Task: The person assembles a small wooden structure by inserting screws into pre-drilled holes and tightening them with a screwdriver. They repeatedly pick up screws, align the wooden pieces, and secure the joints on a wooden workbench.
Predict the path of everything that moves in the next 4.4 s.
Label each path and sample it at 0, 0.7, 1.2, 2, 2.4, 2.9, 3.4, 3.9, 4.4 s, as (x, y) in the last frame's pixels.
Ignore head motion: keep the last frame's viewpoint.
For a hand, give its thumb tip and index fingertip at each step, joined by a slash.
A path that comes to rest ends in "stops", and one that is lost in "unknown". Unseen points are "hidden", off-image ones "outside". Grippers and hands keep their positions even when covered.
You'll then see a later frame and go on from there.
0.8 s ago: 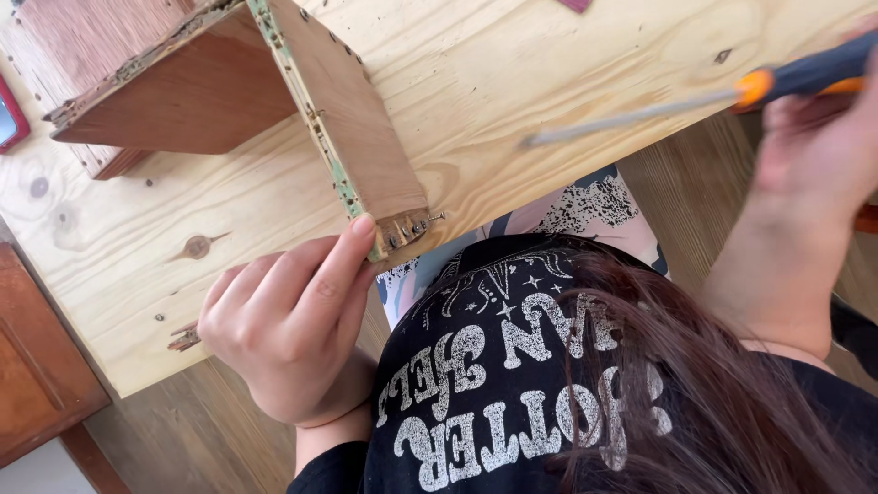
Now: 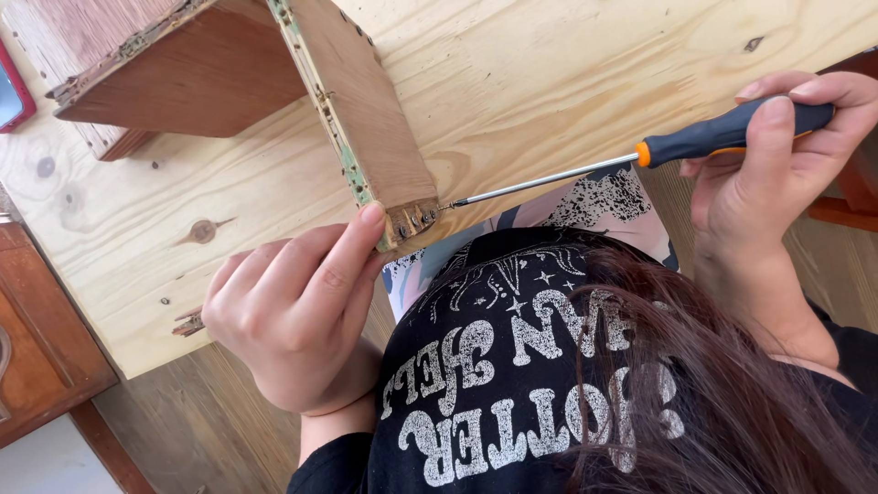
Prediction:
left hand: (375, 241)/(374, 212) (372, 240)/(375, 210) (370, 243)/(375, 211) (369, 241)/(374, 213) (363, 228)/(372, 212) (364, 228)/(373, 212) (356, 212)/(372, 215) (347, 219)/(373, 213) (363, 222)/(376, 216)
right hand: (778, 107)/(802, 103) (788, 125)/(772, 90) (799, 117)/(773, 91) (797, 102)/(766, 102) (828, 107)/(793, 105) (798, 111)/(769, 99) (763, 125)/(783, 78) (795, 92)/(781, 83) (798, 111)/(777, 69)

